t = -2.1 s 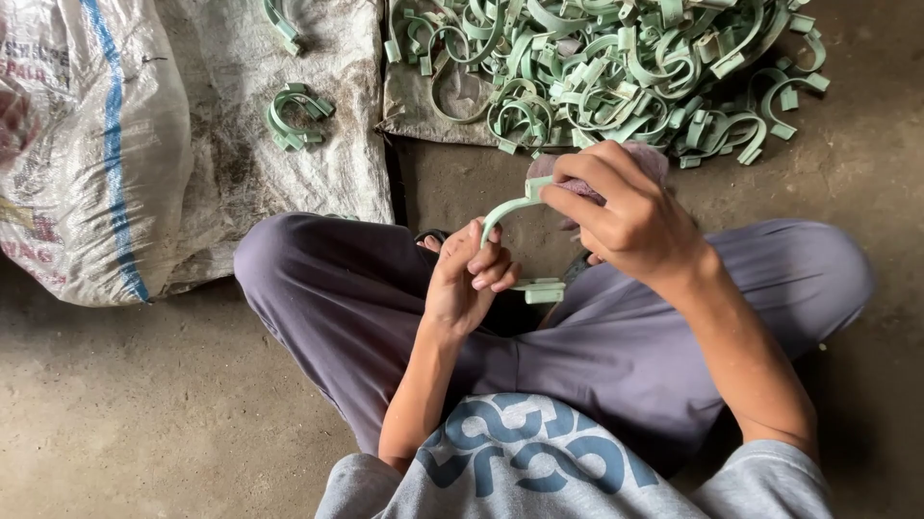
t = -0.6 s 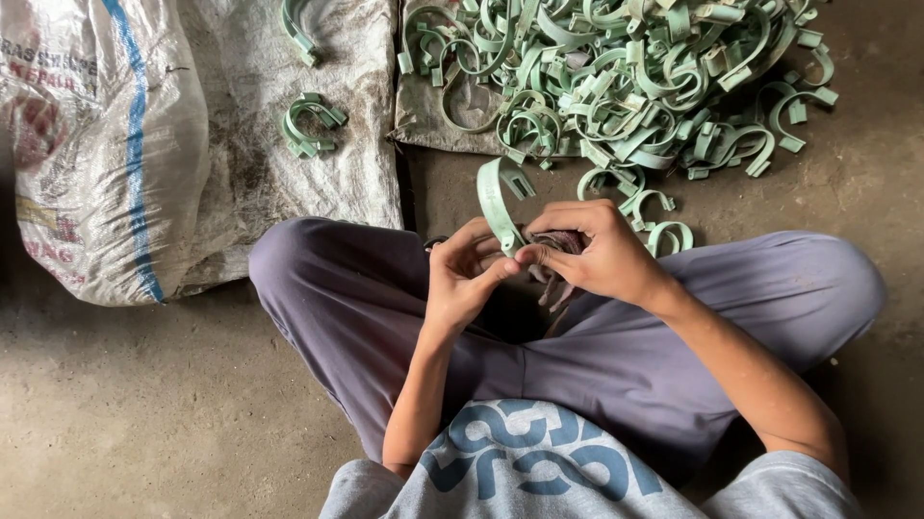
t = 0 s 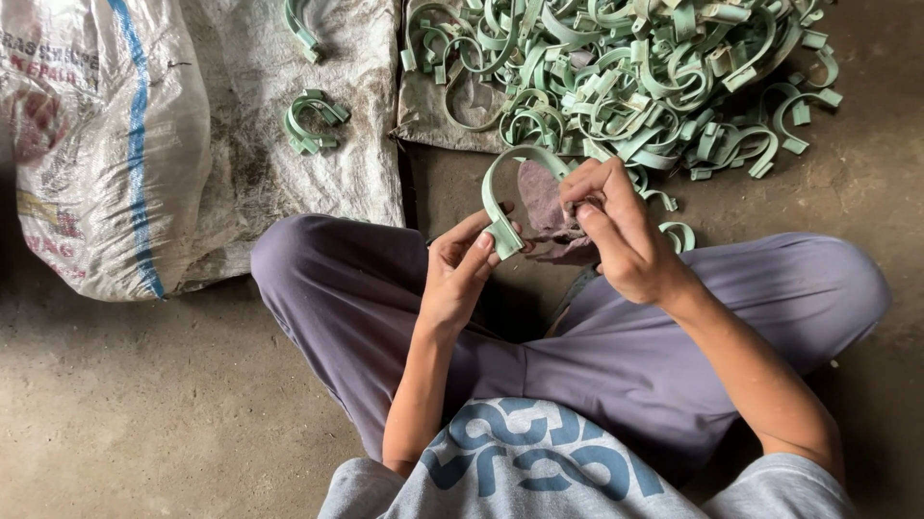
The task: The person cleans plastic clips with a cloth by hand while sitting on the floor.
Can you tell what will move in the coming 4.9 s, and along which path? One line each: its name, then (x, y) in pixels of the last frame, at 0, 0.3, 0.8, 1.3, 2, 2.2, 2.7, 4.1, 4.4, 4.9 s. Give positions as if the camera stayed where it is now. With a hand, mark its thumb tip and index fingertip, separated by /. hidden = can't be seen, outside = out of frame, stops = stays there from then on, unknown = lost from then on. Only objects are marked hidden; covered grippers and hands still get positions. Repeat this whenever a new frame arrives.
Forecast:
large green plastic clip: (494, 173) (481, 163) (461, 159) (478, 145) (573, 189) (573, 191) (559, 191) (520, 171) (518, 176) (526, 180)
purple cloth: (552, 216) (562, 242) (582, 212) (558, 236) (606, 236) (610, 256) (588, 230) (521, 259) (583, 196) (532, 262)
left hand: (489, 236)/(504, 209) (490, 236)/(499, 202) (482, 232)/(478, 197) (471, 240)/(491, 200) (520, 264)/(534, 228) (522, 258)/(540, 241) (508, 245)/(533, 236) (485, 227)/(505, 213) (482, 233)/(506, 223) (479, 227)/(507, 215)
right hand: (585, 204)/(569, 195) (540, 233)/(540, 208) (516, 235)/(512, 235) (545, 204)/(549, 195) (608, 158)/(607, 169) (605, 159)/(604, 172) (583, 188)/(622, 151) (510, 226)/(499, 231) (532, 198)/(516, 187) (510, 229)/(506, 235)

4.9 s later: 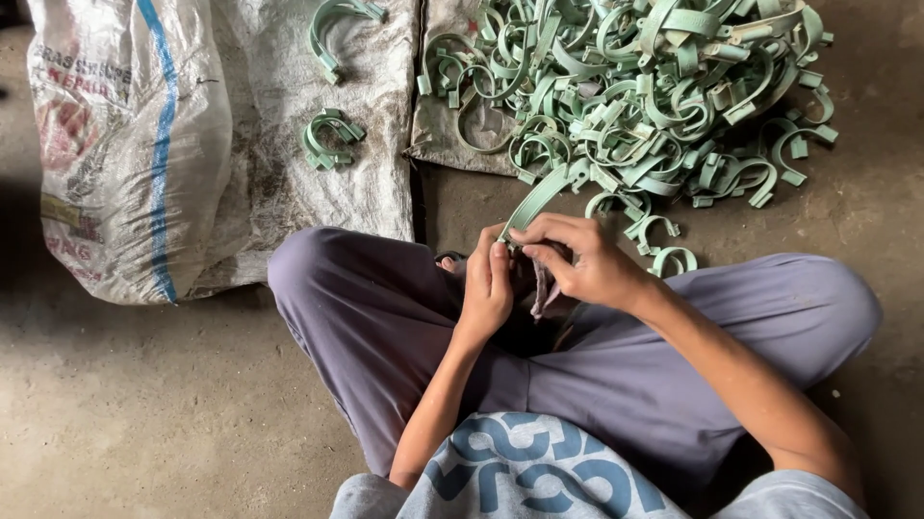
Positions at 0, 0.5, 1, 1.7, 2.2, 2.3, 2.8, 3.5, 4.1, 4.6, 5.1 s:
large green plastic clip: (537, 199) (527, 199) (527, 199) (502, 225) (502, 234) (512, 251) (486, 244) (536, 228) (543, 258) (489, 236) (521, 225)
purple cloth: (543, 277) (666, 181) (513, 263) (527, 260) (595, 226) (611, 206) (535, 256) (589, 237) (588, 245) (554, 260) (559, 247)
left hand: (492, 242)/(518, 232) (506, 246)/(518, 238) (525, 262)/(492, 216) (509, 252)/(504, 254) (511, 248)/(511, 256) (503, 246)/(508, 257) (464, 254)/(480, 225) (524, 263)/(529, 245) (523, 260)/(528, 251) (531, 277)/(529, 249) (534, 255)/(531, 251)
right hand: (522, 244)/(518, 250) (545, 192)/(545, 191) (514, 229)/(526, 228) (522, 250)/(517, 256) (523, 242)/(529, 248) (551, 221)/(553, 221) (525, 259)/(523, 268) (554, 256)/(557, 267) (579, 284)/(569, 274) (538, 248)/(541, 264) (537, 219)/(542, 217)

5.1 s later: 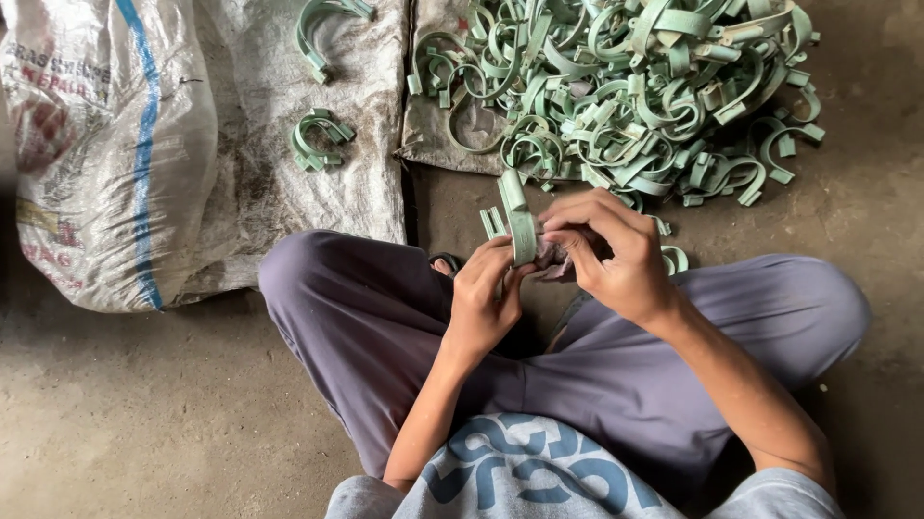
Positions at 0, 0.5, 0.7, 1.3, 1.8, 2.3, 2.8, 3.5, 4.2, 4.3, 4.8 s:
large green plastic clip: (520, 231) (525, 232) (514, 232) (522, 231) (517, 231) (514, 243) (516, 249) (476, 248) (480, 213) (471, 203) (471, 206)
purple cloth: (560, 254) (555, 254) (551, 256) (552, 251) (548, 260) (580, 255) (580, 232) (564, 289) (588, 248) (569, 269) (536, 290)
left hand: (533, 261)/(530, 256) (529, 264)/(522, 263) (519, 261)/(516, 257) (522, 265)/(521, 261) (516, 263)/(514, 257) (516, 280)/(514, 276) (526, 293)/(525, 283) (453, 267)/(483, 232) (509, 275)/(491, 236) (493, 263)/(482, 227) (505, 265)/(486, 228)
right hand: (538, 226)/(542, 224) (540, 218)/(540, 213) (528, 229)/(530, 227) (537, 216)/(539, 217) (532, 231)/(532, 231) (590, 196)/(589, 205) (588, 197)/(587, 201) (529, 300)/(521, 285) (514, 291)/(528, 261) (525, 291)/(535, 259) (524, 257)/(521, 255)

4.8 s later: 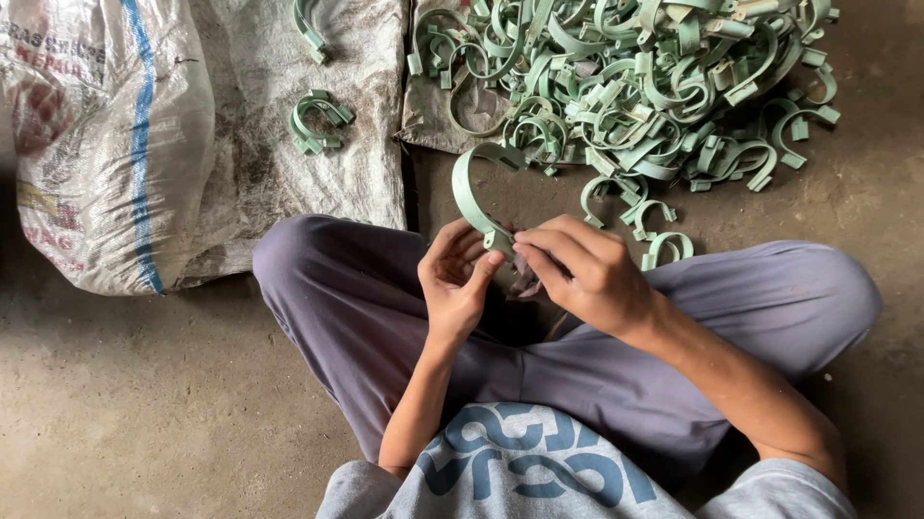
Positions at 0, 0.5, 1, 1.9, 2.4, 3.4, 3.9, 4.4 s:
large green plastic clip: (465, 187) (384, 186) (486, 231) (224, 104) (297, 118) (301, 103) stops
purple cloth: (531, 274) (536, 271) (532, 285) (571, 238) (580, 216) (685, 202) (722, 199) (737, 218)
left hand: (501, 250)/(482, 211) (425, 249)/(396, 215) (492, 302)/(474, 256) (291, 126)/(277, 120) (341, 110)/(323, 113) (490, 146)/(489, 127) (510, 128)/(514, 121) (498, 60)/(494, 61)
right hand: (519, 240)/(516, 238) (545, 220)/(544, 220) (499, 266)/(494, 258) (582, 177)/(580, 169) (600, 188)/(599, 180) (737, 178)/(732, 170) (751, 196)/(749, 184) (710, 229)/(724, 183)

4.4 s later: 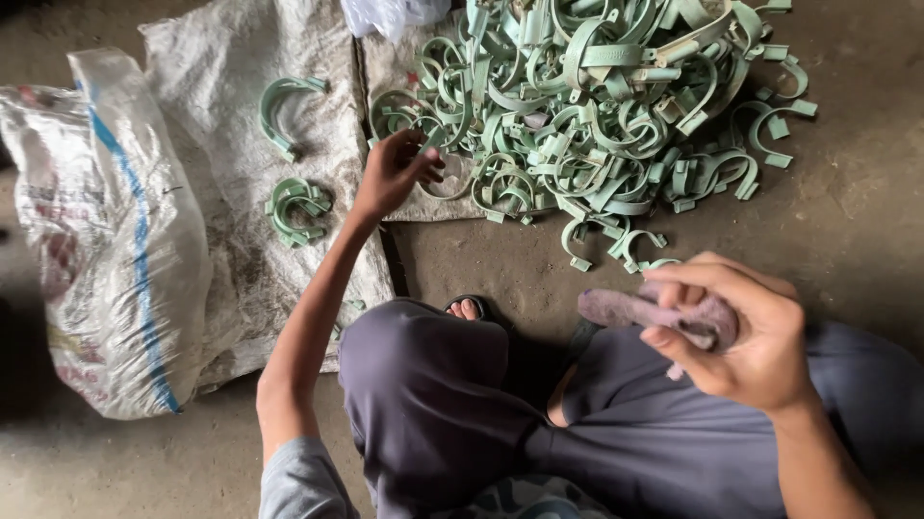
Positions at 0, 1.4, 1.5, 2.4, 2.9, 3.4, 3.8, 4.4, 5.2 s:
purple cloth: (667, 314) outside outside (461, 342) (460, 353) (462, 355) (468, 341) (500, 328) (469, 364)
small green plastic clip: (430, 140) (431, 335) (440, 328) (423, 293) (432, 293) (437, 283) stops
left hand: (435, 152)/(434, 151) (438, 383)/(433, 330) (448, 374)/(442, 326) (453, 323)/(433, 284) (454, 325)/(430, 288) (459, 327)/(435, 288) (464, 323)/(440, 287) (458, 327)/(434, 291) (464, 331)/(439, 295)
right hand: (643, 329)/(649, 277) outside outside/(516, 506) (443, 328)/(432, 332) (446, 320)/(435, 320) (443, 313)/(432, 315) (445, 323)/(433, 312) (451, 331)/(437, 329) (445, 339)/(441, 336)

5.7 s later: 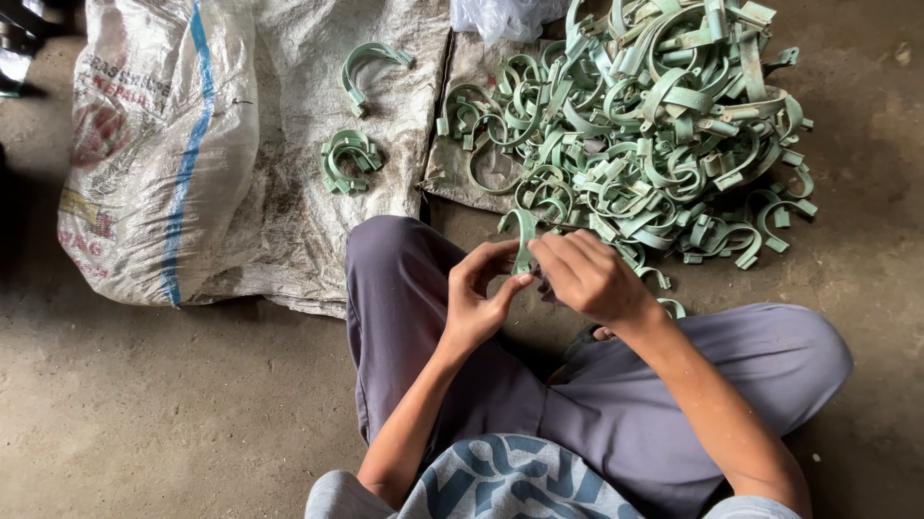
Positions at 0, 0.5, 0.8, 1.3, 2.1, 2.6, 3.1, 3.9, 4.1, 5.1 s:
purple cloth: (554, 281) (564, 269) (571, 268) (549, 292) (548, 285) (560, 277) (568, 262) (567, 297) (563, 299) (554, 283)
small green plastic clip: (525, 236) (542, 249) (542, 255) (526, 242) (526, 242) (533, 241) (535, 241) (533, 251) (528, 250) (520, 244)
left hand: (535, 273)/(521, 240) (544, 289)/(535, 253) (553, 293)/(543, 255) (530, 262)/(527, 251) (523, 270)/(521, 267) (524, 270)/(522, 270) (525, 274)/(523, 271) (514, 273)/(525, 263) (530, 275)/(532, 269) (530, 272)/(525, 272)
right hand: (538, 248)/(526, 246) (554, 229)/(552, 225) (553, 235)/(549, 232) (532, 255)/(529, 253) (530, 263)/(529, 261) (547, 250)/(541, 249) (566, 230)/(561, 225) (529, 288)/(538, 284) (525, 288)/(529, 284) (528, 252)/(535, 255)

